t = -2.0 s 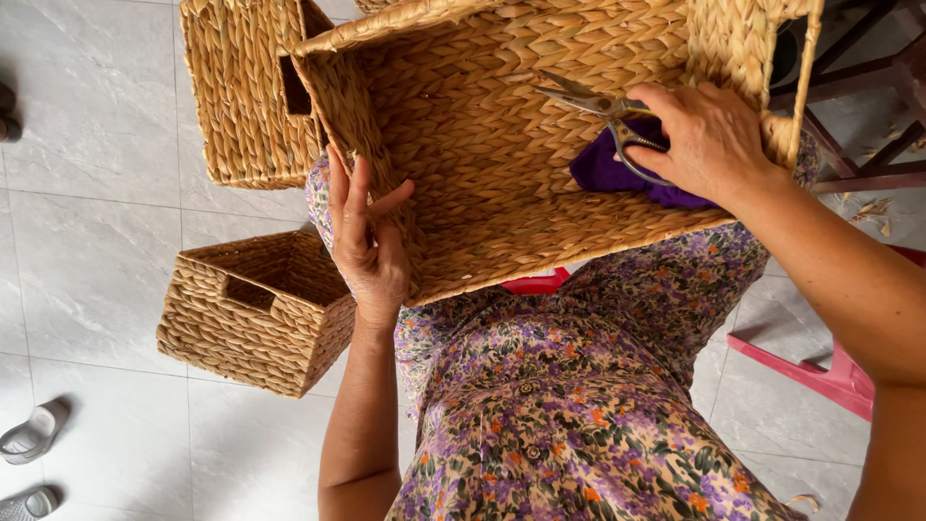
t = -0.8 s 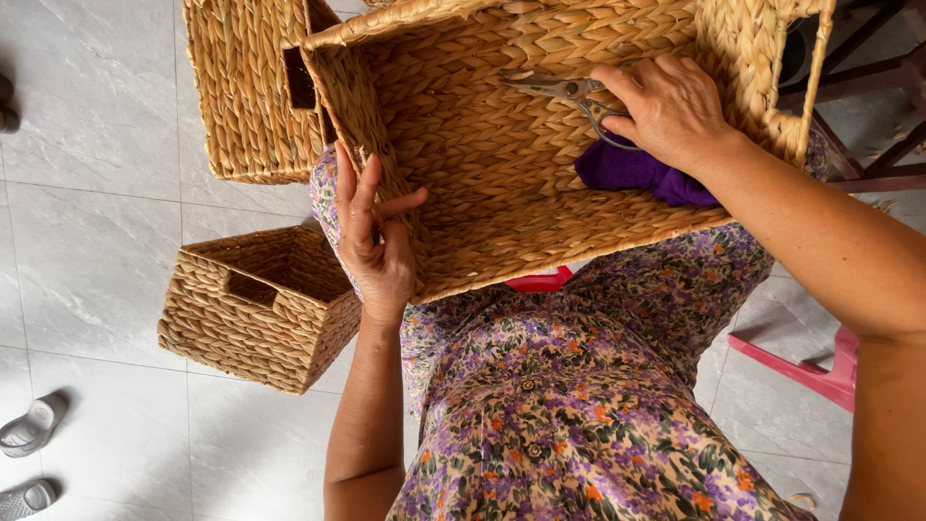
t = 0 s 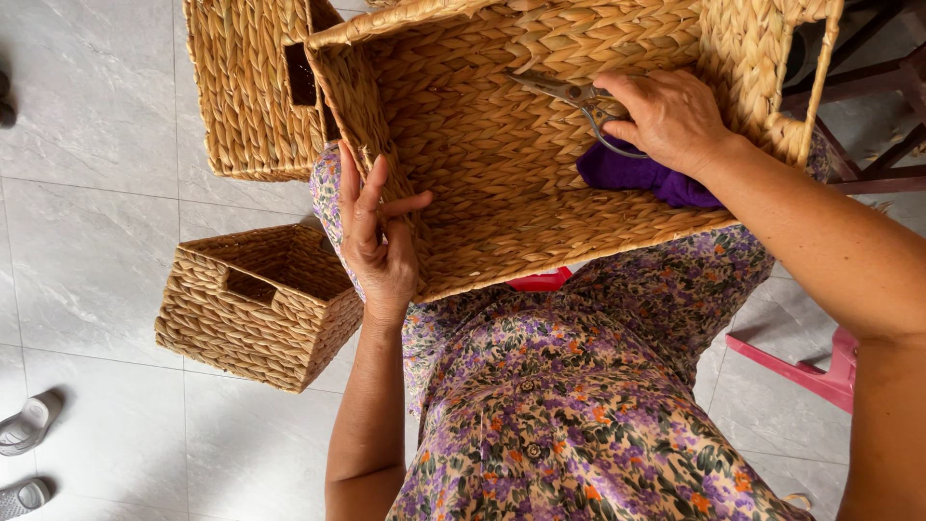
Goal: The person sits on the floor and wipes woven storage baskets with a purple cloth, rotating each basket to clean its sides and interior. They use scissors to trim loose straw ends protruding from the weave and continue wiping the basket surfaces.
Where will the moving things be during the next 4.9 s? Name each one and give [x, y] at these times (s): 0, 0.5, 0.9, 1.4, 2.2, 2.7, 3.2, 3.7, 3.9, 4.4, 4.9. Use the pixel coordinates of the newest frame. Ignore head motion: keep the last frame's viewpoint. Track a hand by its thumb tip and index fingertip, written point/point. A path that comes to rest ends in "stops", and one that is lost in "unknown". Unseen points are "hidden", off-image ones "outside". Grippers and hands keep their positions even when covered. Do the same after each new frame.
large woven basket: [557, 137] [546, 141] [547, 141] [527, 148] [506, 147] [511, 145] [528, 149] [533, 179] [538, 179] [514, 162] [505, 138]
metal scissors: [579, 94] [572, 96] [583, 82] [588, 138] [581, 150] [591, 144] [604, 144] [726, 151] [766, 154] outside [748, 263]
left hand: [391, 222]/[379, 159] [384, 226]/[374, 164] [383, 227]/[374, 166] [365, 230]/[352, 168] [464, 98]/[492, 48] [496, 116]/[498, 110] [264, 178]/[223, 142] [361, 198]/[330, 154] [360, 198]/[336, 142] [343, 193]/[319, 123] [333, 156]/[345, 114]
right hand: [603, 128]/[600, 77] [594, 127]/[589, 75] [580, 112]/[593, 66] [605, 172]/[614, 132] [596, 197]/[610, 148] [602, 192]/[622, 146] [611, 191]/[632, 149] [698, 175]/[727, 122] [747, 216]/[769, 147] [881, 288]/[920, 226] [739, 306]/[751, 261]

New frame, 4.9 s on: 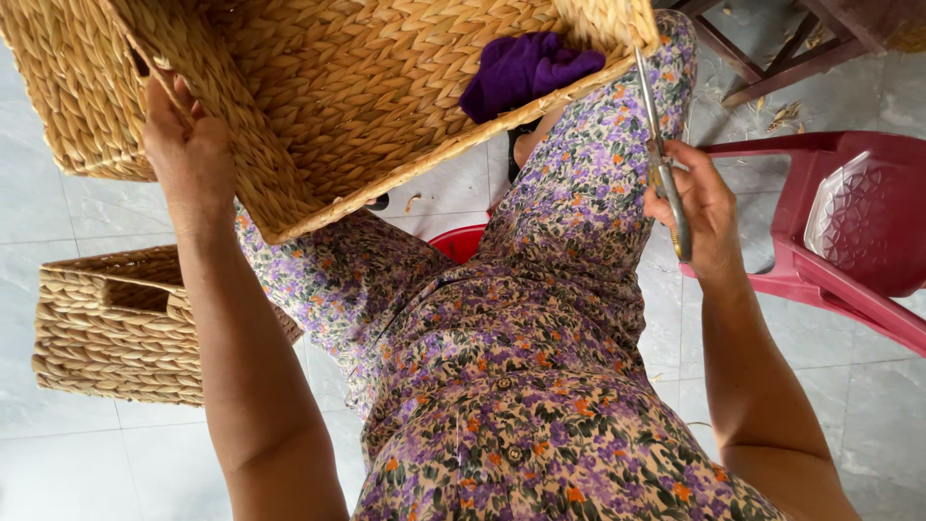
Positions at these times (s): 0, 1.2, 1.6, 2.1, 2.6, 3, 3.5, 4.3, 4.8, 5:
large woven basket: [391, 80] [394, 68] [404, 75] [366, 74] [304, 124] [300, 151] [301, 157] [312, 127] [306, 124] [329, 113]
metal scissors: [657, 152] [697, 15] outside [828, 6] [660, 196] [624, 194] [616, 189] [603, 203] [632, 113] [624, 111]
left hand: [204, 127]/[203, 76] [246, 194]/[178, 128] [265, 221]/[194, 156] [130, 147]/[66, 50] [132, 112]/[121, 36] [113, 112]/[111, 96] [152, 125]/[150, 124] [101, 121]/[53, 35] [98, 92]/[62, 18] [74, 94]/[51, 32]
right hand: [658, 198]/[661, 150] [668, 83]/[710, 8] [617, 13]/outside [847, 132]/[800, 31] [713, 245]/[658, 191] [680, 206]/[621, 190] [668, 204]/[616, 182] [660, 229]/[608, 198] [673, 167]/[626, 131] [655, 161]/[610, 126]

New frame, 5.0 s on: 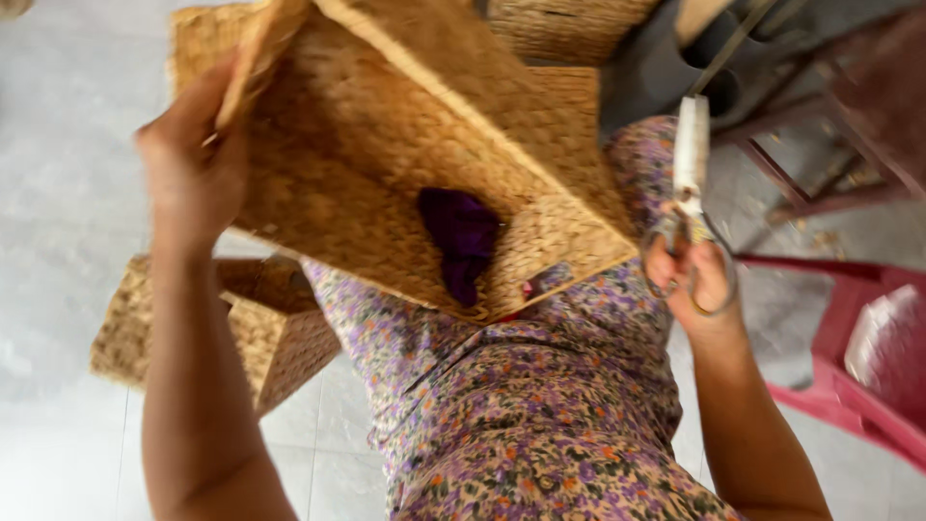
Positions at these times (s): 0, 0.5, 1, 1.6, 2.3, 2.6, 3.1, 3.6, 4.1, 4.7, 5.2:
large woven basket: [427, 159] [384, 152] [348, 175] [351, 171] [422, 170] [425, 172] [396, 163] [389, 159] [394, 159] [408, 165] [415, 160]
metal scissors: [687, 200] [752, 179] [866, 143] [864, 103] stops
purple cloth: [459, 236] [459, 236] [459, 236] [459, 236] [438, 237] [448, 247] [632, 255] [502, 174] [450, 147] [605, 160] [425, 107]
left hand: [230, 112]/[235, 63] [211, 139]/[226, 128] [154, 203]/[164, 189] [202, 162]/[201, 124] [212, 146]/[239, 112] [221, 147]/[231, 96] [228, 243]/[215, 182] [235, 238]/[218, 200] [222, 250]/[221, 198] [237, 260]/[235, 206] [240, 265]/[235, 198]
right hand: [708, 248]/[666, 210] [760, 198]/[739, 192] [859, 120]/[870, 112] [865, 83]/[865, 84] [439, 271]/[423, 221] [455, 258]/[443, 222] [703, 278]/[723, 196] [527, 215]/[532, 155] [468, 185]/[458, 132] [605, 148]/[620, 113] [381, 65]/outside

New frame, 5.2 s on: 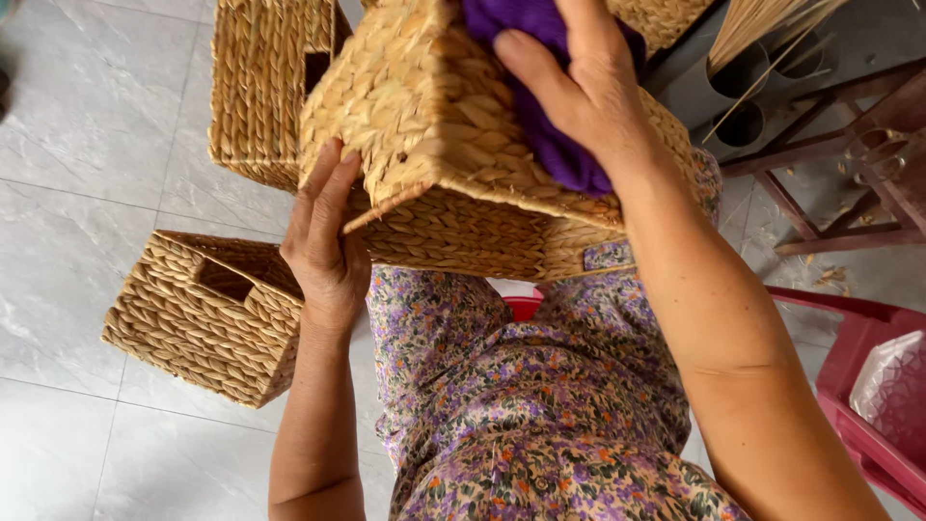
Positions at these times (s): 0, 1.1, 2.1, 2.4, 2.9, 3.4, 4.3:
large woven basket: [485, 145] [468, 154] [134, 236] [147, 246] stops
purple cloth: [547, 87] [737, 226] [635, 163] [630, 129] [585, 130] [575, 149] [574, 150]
narrow woven basket: [434, 17] [434, 17] [434, 17] [434, 17] [434, 17] [434, 17] outside
left hand: [331, 219]/[348, 153] [181, 192]/[178, 158] [37, 371]/[38, 360] outside [465, 48]/[456, 14] [471, 44]/[471, 4] outside
right hand: [511, 45]/outside [812, 215]/[768, 158] [687, 139]/[679, 112] [675, 97]/[667, 75] [618, 90]/[605, 87] [599, 115]/[587, 118] [594, 117]/[583, 121]

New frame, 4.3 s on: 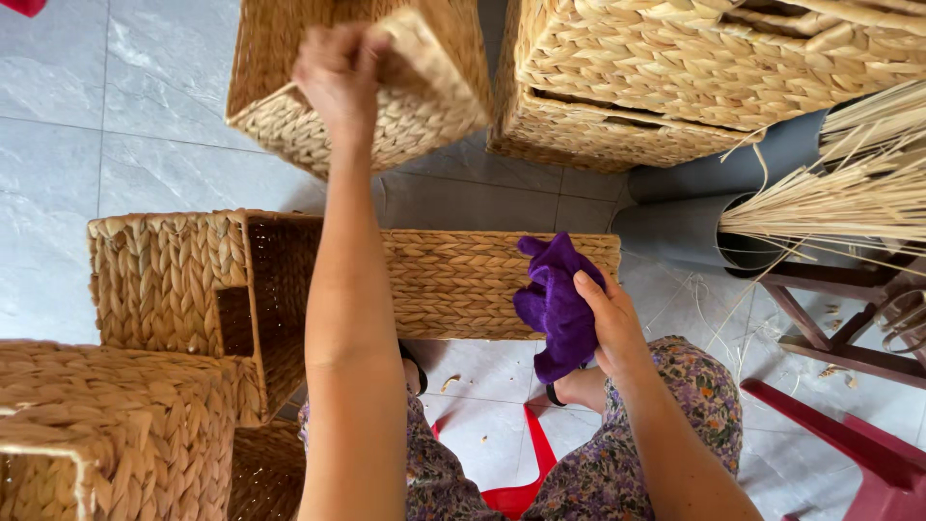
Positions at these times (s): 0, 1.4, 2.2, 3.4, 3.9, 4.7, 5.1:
purple cloth: [558, 304] [703, 323] [823, 510] [752, 433] [650, 420] [782, 515] [500, 463]
narrow woven basket: [362, 75] [442, 203] [581, 325] [602, 361] [597, 359] [568, 375] [551, 343]
left hand: [383, 7]/[374, 16] outside [277, 381]/[329, 357] [409, 416]/[402, 395] [383, 415]/[388, 380] [368, 403]/[353, 417] [350, 394]/[345, 401]
right hand: [580, 276]/[568, 262] [796, 334]/[758, 278] [897, 492]/[878, 450] [737, 430]/[768, 411] [622, 424]/[621, 419] [736, 515]/[760, 509] outside

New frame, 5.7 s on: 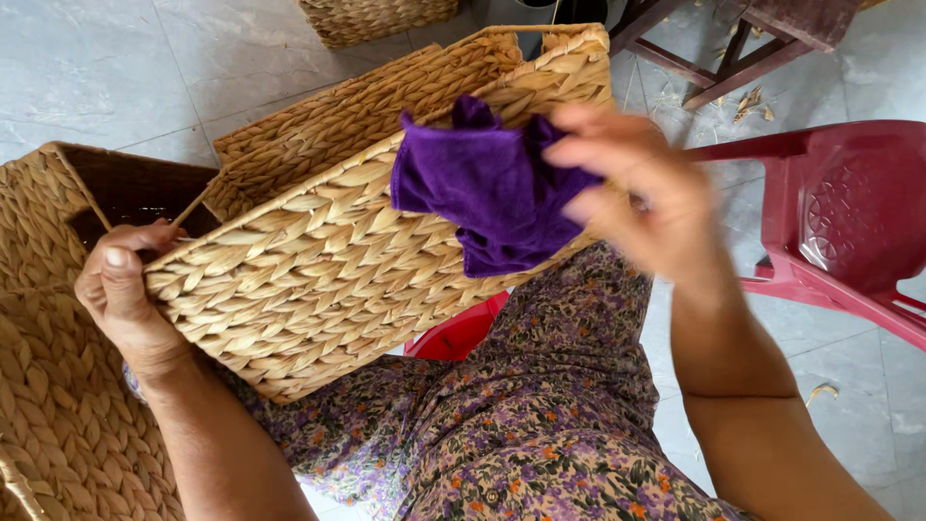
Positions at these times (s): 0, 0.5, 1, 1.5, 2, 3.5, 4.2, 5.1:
metal scissors: hidden outside [719, 58] [701, 200] [375, 229] [345, 249] [320, 235] [306, 241]
purple cloth: [492, 188] [473, 173] stops
narrow woven basket: [383, 217] [393, 216] [411, 204] [367, 241] [340, 266] [370, 239] [367, 238] [379, 230]
left hand: [122, 256]/[164, 249] [110, 261]/[164, 249] [108, 250]/[122, 244] [228, 283]/[200, 273] [223, 277]/[205, 285] [228, 240]/[231, 201] [231, 249]/[239, 218] [222, 233]/[235, 194]
right hand: [593, 193]/[585, 149] outside unknown

